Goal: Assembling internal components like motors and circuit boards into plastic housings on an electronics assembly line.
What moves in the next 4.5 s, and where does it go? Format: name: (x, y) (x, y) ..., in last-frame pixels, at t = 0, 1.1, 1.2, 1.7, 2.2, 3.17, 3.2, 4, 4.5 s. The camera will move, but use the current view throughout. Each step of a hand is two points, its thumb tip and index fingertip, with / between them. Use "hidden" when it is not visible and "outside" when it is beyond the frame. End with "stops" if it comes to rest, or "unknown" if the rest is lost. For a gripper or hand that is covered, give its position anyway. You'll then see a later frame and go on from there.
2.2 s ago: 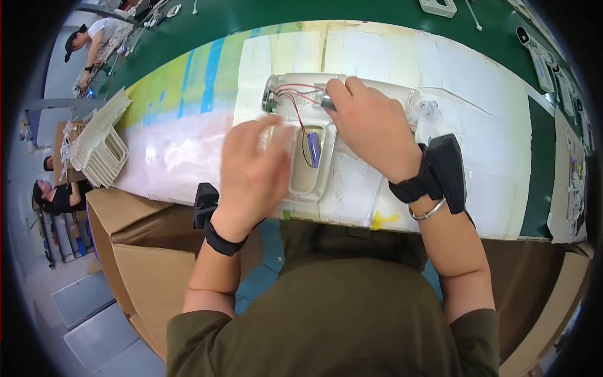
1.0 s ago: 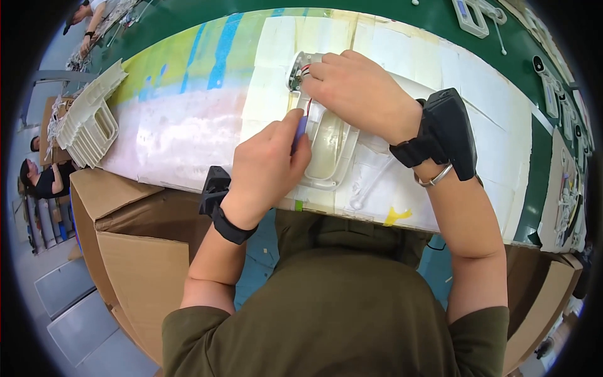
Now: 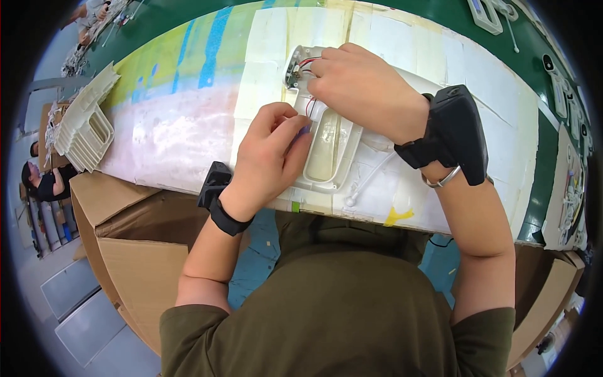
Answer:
white plastic toy gun housing: (330, 124) (330, 124) (330, 124) (330, 124) (330, 124) (348, 116) (348, 116) (352, 119) (348, 133)
wired motor, battery and circuit board assembly: (311, 87) (408, 121) (403, 113) (405, 99) (392, 98) (365, 91) (364, 91) (363, 91) (377, 97)
left hand: (305, 138)/(307, 120) (404, 136)/(410, 116) (415, 142)/(413, 132) (426, 123)/(423, 118) (423, 122)/(415, 117) (341, 125)/(339, 62) (341, 128)/(339, 64) (341, 133)/(341, 67) (384, 107)/(390, 99)
right hand: (335, 92)/(328, 90) (425, 163)/(446, 130) (440, 152)/(455, 127) (466, 100)/(459, 94) (437, 116)/(456, 98) (447, 93)/(450, 104) (448, 93)/(451, 104) (432, 98)/(448, 106) (431, 116)/(432, 106)

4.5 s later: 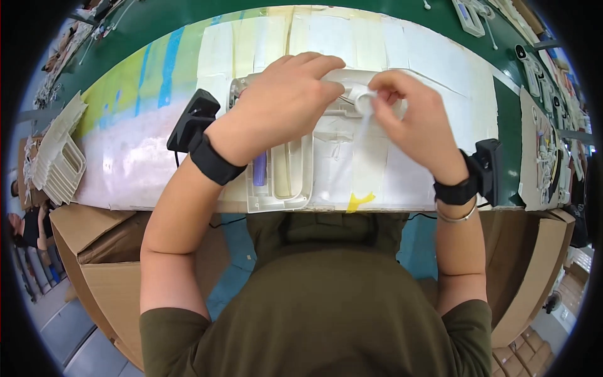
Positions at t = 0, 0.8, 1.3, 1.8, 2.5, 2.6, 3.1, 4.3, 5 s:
white plastic toy gun housing: (297, 127) (297, 127) (297, 127) (297, 127) (310, 106) (307, 100) (261, 58) outside outside
wired motor, battery and circuit board assembly: (320, 91) (320, 92) (309, 72) (305, 97) (306, 85) (303, 77) (253, 43) outside outside
white plastic toy gun housing: hidden hidden hidden hidden hidden hidden hidden (41, 170) (216, 81)
wired motor, battery and circuit board assembly: hidden hidden hidden hidden outside outside outside hidden (527, 130)
left hand: (328, 100)/(333, 92) (326, 97)/(330, 85) (270, 106)/(269, 102) (292, 106)/(297, 63) (320, 180)/(277, 113) (311, 170)/(272, 108) (251, 126)/(211, 74) (86, 83)/(71, 75) (209, 74)/(209, 36)
right hand: (376, 100)/(375, 90) (369, 123)/(360, 104) (326, 86)/(329, 63) (337, 122)/(340, 110) (406, 83)/(410, 76) (409, 86)/(413, 80) outside (559, 117)/(568, 107) (534, 118)/(552, 79)

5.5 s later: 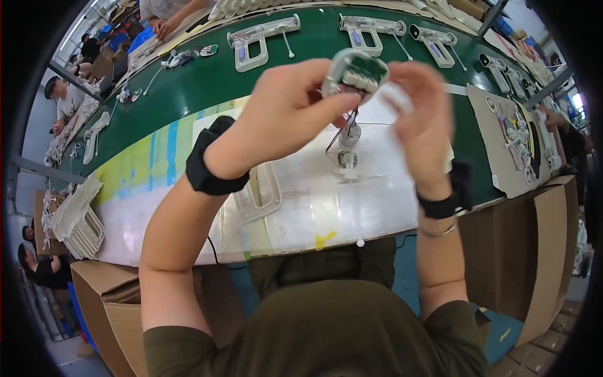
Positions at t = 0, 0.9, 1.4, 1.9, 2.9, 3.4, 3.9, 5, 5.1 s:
wired motor, battery and circuit board assembly: (351, 127) (285, 148) (266, 128) (263, 144) (260, 157) (260, 158) (260, 157) (244, 161) (244, 161)
left hand: (357, 105)/(354, 93) (207, 133)/(217, 94) (211, 129)/(216, 123) (219, 159)/(209, 135) (224, 175)/(212, 158) (220, 175)/(208, 157) (225, 178)/(217, 157) (235, 209)/(232, 196) (241, 207)/(238, 194)
right hand: (366, 121)/(390, 73) (310, 172)/(317, 158) (283, 129)/(279, 122) (276, 147)/(280, 140) (265, 167)/(271, 152) (264, 170)/(270, 153) (266, 167)/(272, 151) (251, 156)/(247, 155) (254, 157)/(251, 157)

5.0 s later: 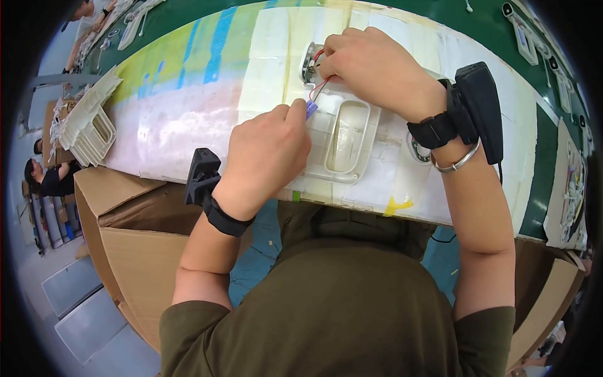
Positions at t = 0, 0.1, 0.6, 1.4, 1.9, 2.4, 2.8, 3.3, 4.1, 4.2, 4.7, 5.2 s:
white plastic toy gun housing: (356, 108) (356, 108) (356, 108) (356, 108) (356, 108) (356, 108) (356, 108) (356, 108) (361, 113) (363, 112) (356, 122) (356, 122)
wired motor, battery and circuit board assembly: (325, 75) (326, 76) (329, 78) (361, 70) (376, 79) (343, 72) (400, 101) (371, 82) (366, 88) (367, 86) (381, 92) (377, 91)
left hand: (295, 134)/(297, 116) (306, 135)/(307, 116) (319, 140)/(318, 119) (305, 142)/(306, 111) (417, 105)/(440, 98) (312, 10)/(331, 14) (427, 125)/(421, 118) (364, 87)/(369, 41) (337, 116)/(346, 63) (338, 115)/(348, 63) (372, 106)/(393, 79) (371, 100)/(391, 77)
right hand: (337, 72)/(330, 70) (340, 75)/(334, 74) (348, 86)/(343, 86) (414, 90)/(418, 77) (418, 146)/(444, 121) (435, 156)/(445, 123) (449, 126)/(455, 99) (453, 88)/(462, 93) (432, 96)/(448, 104) (435, 98)/(452, 100) (427, 118)/(428, 93) (429, 127)/(423, 105)

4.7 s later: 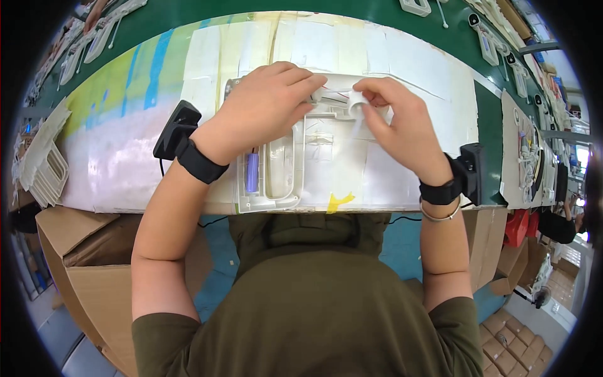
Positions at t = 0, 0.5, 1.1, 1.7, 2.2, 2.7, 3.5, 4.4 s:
wired motor, battery and circuit board assembly: (311, 95) (307, 95) (311, 89) (308, 92) (304, 95) (295, 92) (292, 102) (298, 77)
left hand: (304, 111)/(322, 81) (302, 104)/(319, 80) (303, 98)/(320, 73) (305, 101)/(320, 76) (288, 105)/(305, 74) (265, 110)/(277, 82) (264, 112)/(279, 67) (275, 101)/(258, 75)
right hand: (358, 112)/(356, 89) (361, 121)/(352, 100) (358, 122)/(344, 103) (363, 114)/(348, 102) (355, 123)/(347, 108) (312, 104)/(309, 82) (317, 111)/(319, 89) (326, 102)/(331, 93)

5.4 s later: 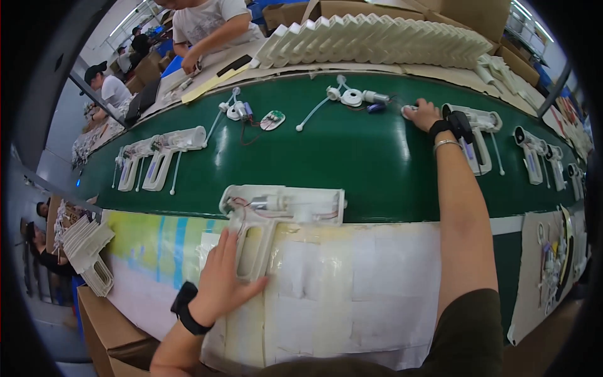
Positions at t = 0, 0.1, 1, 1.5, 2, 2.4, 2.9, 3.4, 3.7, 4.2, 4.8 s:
white plastic toy gun housing: (271, 219) (286, 203) (355, 126) stops
wired motor, battery and circuit board assembly: (269, 203) (283, 184) (358, 110) (358, 110) (358, 110) (358, 110) (358, 110) (358, 110) (358, 110) (358, 110) hidden
white plastic toy gun housing: hidden hidden (81, 244) (106, 236) (250, 302) stops
wired motor, battery and circuit board assembly: (369, 97) (368, 97) (563, 264) (422, 334) outside (291, 365) (248, 368) outside (245, 367) (262, 268) (258, 276)
left hand: (264, 282)/(235, 233) (274, 258)/(253, 204) (134, 198)/(116, 182) (107, 230)/(101, 214) (302, 352)/(309, 300) outside/(284, 362) (188, 358)/(202, 333) (177, 360)/(154, 325) (181, 333)/(172, 293) (217, 263)/(214, 247) (222, 267)/(212, 248)

